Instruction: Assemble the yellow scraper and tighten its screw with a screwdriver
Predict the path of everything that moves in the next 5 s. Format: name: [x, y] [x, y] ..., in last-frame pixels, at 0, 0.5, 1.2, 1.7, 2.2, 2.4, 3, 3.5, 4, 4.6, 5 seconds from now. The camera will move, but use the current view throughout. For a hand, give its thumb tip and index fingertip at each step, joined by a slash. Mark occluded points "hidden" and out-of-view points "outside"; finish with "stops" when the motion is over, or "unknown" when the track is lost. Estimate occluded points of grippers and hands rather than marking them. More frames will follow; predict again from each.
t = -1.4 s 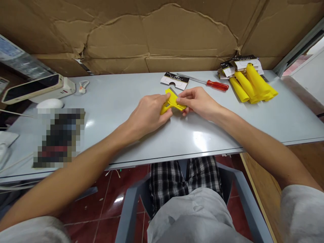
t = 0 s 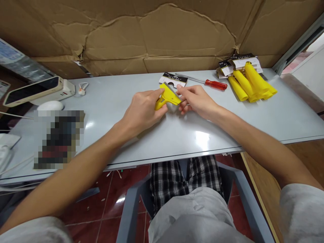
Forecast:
yellow scraper: [164, 100] [165, 99] [166, 102] [155, 112] [152, 108] [153, 108] [158, 114] stops
small metal screw: hidden hidden hidden hidden [197, 100] [198, 100] [187, 86] [176, 96] stops
left hand: [163, 105]/[167, 96] [164, 106]/[169, 92] [166, 108]/[171, 95] [169, 107]/[163, 107] [160, 104]/[159, 96] [161, 103]/[159, 96] [166, 108]/[164, 103] [167, 108]/[165, 103] [168, 107]/[165, 104] [167, 106]/[163, 102] [168, 107]/[166, 104]
right hand: [169, 83]/[176, 95] [172, 89]/[173, 88] [170, 98]/[174, 92] [184, 82]/[186, 88] [194, 95]/[191, 95] [201, 104]/[200, 101] [183, 87]/[185, 86] [171, 99]/[175, 98] [175, 98]/[175, 99] [182, 70]/[186, 80] [167, 98]/[176, 98]

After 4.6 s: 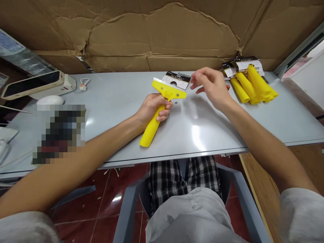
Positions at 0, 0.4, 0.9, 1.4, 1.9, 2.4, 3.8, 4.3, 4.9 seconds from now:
yellow scraper: [160, 111] [161, 113] [161, 112] [160, 112] [148, 101] [150, 103] [153, 105] stops
red-handled screwdriver: [227, 87] [227, 87] [227, 87] [227, 87] [211, 79] [219, 66] [219, 67] stops
small metal screw: [178, 95] [178, 95] [178, 95] [178, 95] [162, 80] [163, 83] [167, 86] stops
left hand: [170, 105]/[167, 101] [172, 107]/[169, 103] [172, 107]/[170, 105] [171, 106]/[168, 104] [156, 90]/[150, 86] [158, 91]/[153, 89] [162, 96]/[155, 90] [162, 96]/[154, 90] [161, 95]/[157, 91]
right hand: [186, 70]/[189, 80] [171, 97]/[179, 98] [174, 98]/[178, 98] [183, 81]/[186, 87] [218, 83]/[215, 81] [226, 62]/[231, 57] [232, 65]/[231, 57] [230, 66]/[231, 58] [231, 66]/[230, 59]

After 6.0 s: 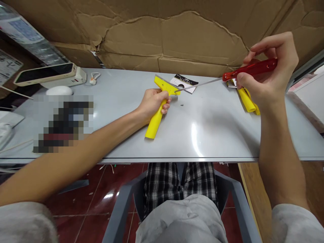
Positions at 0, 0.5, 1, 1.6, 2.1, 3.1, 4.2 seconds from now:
right hand: [233, 78]/[249, 57] [232, 74]/[250, 52] [237, 63]/[250, 60] [239, 86]/[247, 52] [239, 76]/[245, 52] [234, 76]/[248, 58] [243, 57]/[252, 64]

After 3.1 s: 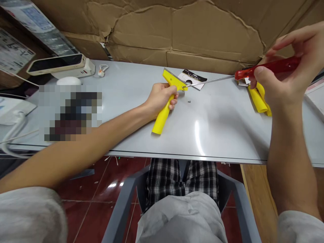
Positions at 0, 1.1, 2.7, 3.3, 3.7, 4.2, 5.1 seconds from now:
right hand: [251, 72]/[268, 52] [267, 49]/[272, 59] unknown

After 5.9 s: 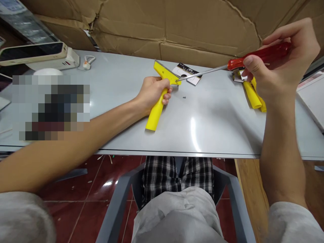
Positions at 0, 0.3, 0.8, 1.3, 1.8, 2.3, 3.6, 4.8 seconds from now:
red-handled screwdriver: [231, 65] [230, 67] [230, 67] [231, 67] [231, 66] [231, 67] [229, 67] [225, 71]
right hand: [242, 60]/[257, 49] [242, 66]/[257, 44] [253, 66]/[256, 41] [249, 57]/[257, 46] [247, 58]/[258, 50] [245, 59]/[256, 44] [242, 60]/[253, 48] [229, 66]/[247, 62]

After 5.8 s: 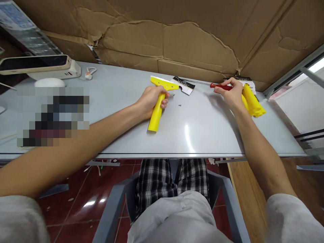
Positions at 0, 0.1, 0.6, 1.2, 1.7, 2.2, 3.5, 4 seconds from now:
yellow scraper: [160, 102] [159, 101] [160, 103] [159, 104] [158, 101] [157, 95] [172, 112] [170, 113]
red-handled screwdriver: [210, 86] [210, 86] [204, 94] [194, 101] [202, 112] stops
left hand: [168, 94]/[163, 88] [168, 94]/[164, 89] [168, 94]/[166, 92] [168, 94]/[164, 93] [166, 90]/[163, 88] [155, 78]/[157, 78] [182, 100]/[177, 98] [184, 106]/[182, 101]

